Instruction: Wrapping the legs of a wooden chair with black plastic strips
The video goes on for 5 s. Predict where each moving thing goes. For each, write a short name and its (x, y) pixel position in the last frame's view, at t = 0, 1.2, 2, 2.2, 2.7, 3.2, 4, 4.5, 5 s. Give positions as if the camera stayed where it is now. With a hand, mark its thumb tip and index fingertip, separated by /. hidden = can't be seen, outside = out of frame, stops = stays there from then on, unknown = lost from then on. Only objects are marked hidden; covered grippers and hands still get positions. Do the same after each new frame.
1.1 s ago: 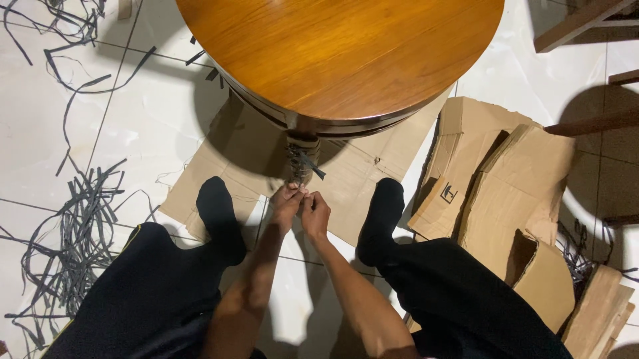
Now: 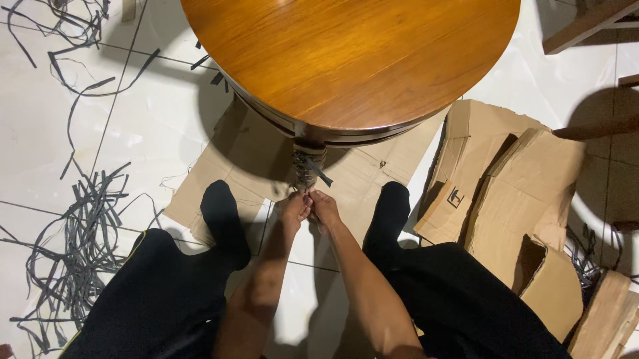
right hand: (310, 189)/(308, 197) (332, 176)/(332, 179) (327, 174)/(328, 178) (327, 182)/(330, 177) (313, 186)/(318, 186) (314, 188)/(317, 181) (320, 189)/(322, 186) (314, 193)/(311, 197) (311, 193)/(309, 196)

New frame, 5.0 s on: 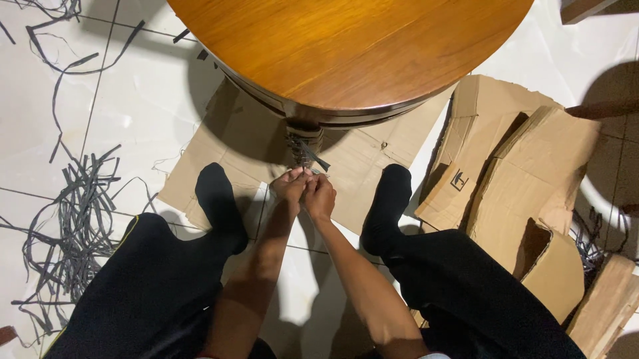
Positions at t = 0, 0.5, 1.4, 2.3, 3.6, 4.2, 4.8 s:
left hand: (308, 173)/(302, 170) (308, 173)/(305, 171) (309, 175)/(305, 178) (310, 175)/(310, 179) (301, 176)/(306, 180) (304, 181)/(302, 180) (282, 157)/(278, 157)
right hand: (312, 180)/(309, 183) (311, 180)/(309, 184) (311, 184)/(311, 186) (315, 177)/(318, 178) (307, 181)/(308, 178) (311, 176)/(307, 178) (383, 139)/(372, 142)

